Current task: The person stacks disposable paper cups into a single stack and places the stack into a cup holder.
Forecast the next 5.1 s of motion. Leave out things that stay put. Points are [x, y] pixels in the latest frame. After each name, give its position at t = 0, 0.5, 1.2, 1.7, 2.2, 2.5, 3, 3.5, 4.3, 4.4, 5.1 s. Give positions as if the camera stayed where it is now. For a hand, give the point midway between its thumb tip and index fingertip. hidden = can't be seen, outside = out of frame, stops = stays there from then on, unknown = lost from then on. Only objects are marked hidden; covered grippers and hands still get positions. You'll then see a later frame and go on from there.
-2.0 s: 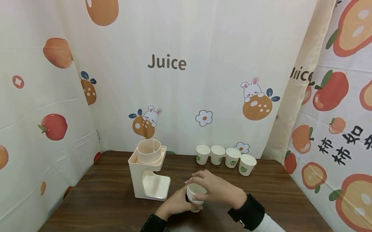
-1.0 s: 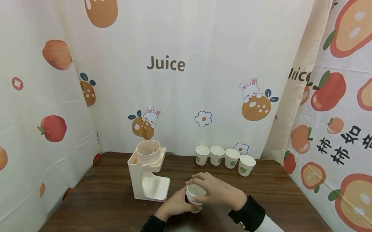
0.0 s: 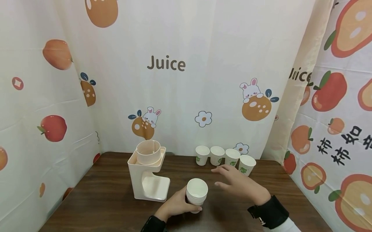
white paper cup with green logo: [247, 165] [247, 165] [247, 165] [244, 167] [244, 167] [244, 167] [244, 167] [245, 168] [245, 172] [245, 172] [236, 175]
right hand: [214, 180] [226, 173] [237, 167] [241, 161] [242, 161] [243, 162] [243, 161] [243, 162] [241, 166] [241, 167] [232, 171]

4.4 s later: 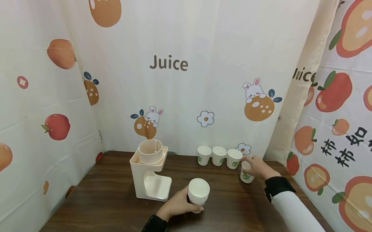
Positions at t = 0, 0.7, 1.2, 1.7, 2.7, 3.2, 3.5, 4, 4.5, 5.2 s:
white paper cup with green logo: [247, 173] [238, 176] [231, 179] [224, 182] [220, 175] [214, 175] [209, 177] [202, 184] [200, 189] [198, 192]
right hand: [243, 168] [234, 172] [226, 175] [220, 178] [216, 172] [209, 173] [204, 176] [196, 183] [193, 187] [191, 194]

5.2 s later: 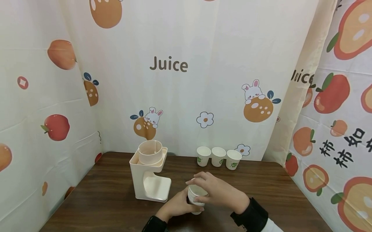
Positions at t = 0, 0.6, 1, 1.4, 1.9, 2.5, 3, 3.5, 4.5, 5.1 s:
right hand: [191, 194] [191, 196] [191, 196] [194, 193] [206, 188] [215, 179] [224, 169] [229, 162] [230, 155] [229, 157]

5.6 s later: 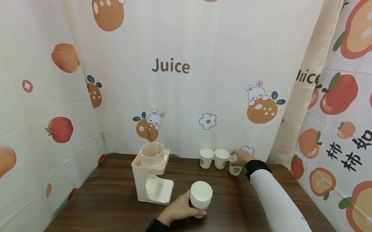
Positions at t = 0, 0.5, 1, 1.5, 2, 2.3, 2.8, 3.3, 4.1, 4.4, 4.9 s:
white paper cup with green logo: [235, 166] [237, 169] [238, 169] [235, 172] [233, 174] [232, 176] [230, 179] [226, 181] [212, 181] [206, 184] [203, 189]
right hand: [231, 161] [233, 163] [234, 164] [231, 168] [228, 171] [227, 173] [225, 177] [222, 178] [206, 179] [200, 182] [196, 187]

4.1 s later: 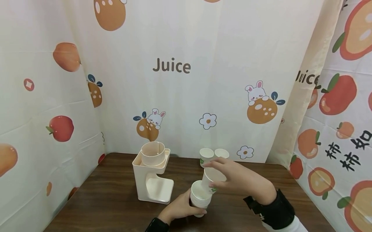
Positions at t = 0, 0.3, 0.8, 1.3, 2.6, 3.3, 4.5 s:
white paper cup with green logo: [213, 180] [207, 183] [204, 188] [202, 191] stops
right hand: [207, 178] [201, 181] [197, 186] [195, 191] [194, 196] [204, 193] [218, 174]

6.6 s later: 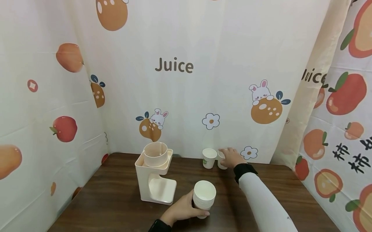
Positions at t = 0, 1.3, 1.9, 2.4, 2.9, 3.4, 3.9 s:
white paper cup with green logo: [223, 159] [225, 170] [226, 178] [226, 183] [223, 181] [221, 179] [220, 176]
right hand: [221, 157] [222, 164] [221, 173] [221, 179] [219, 175] stops

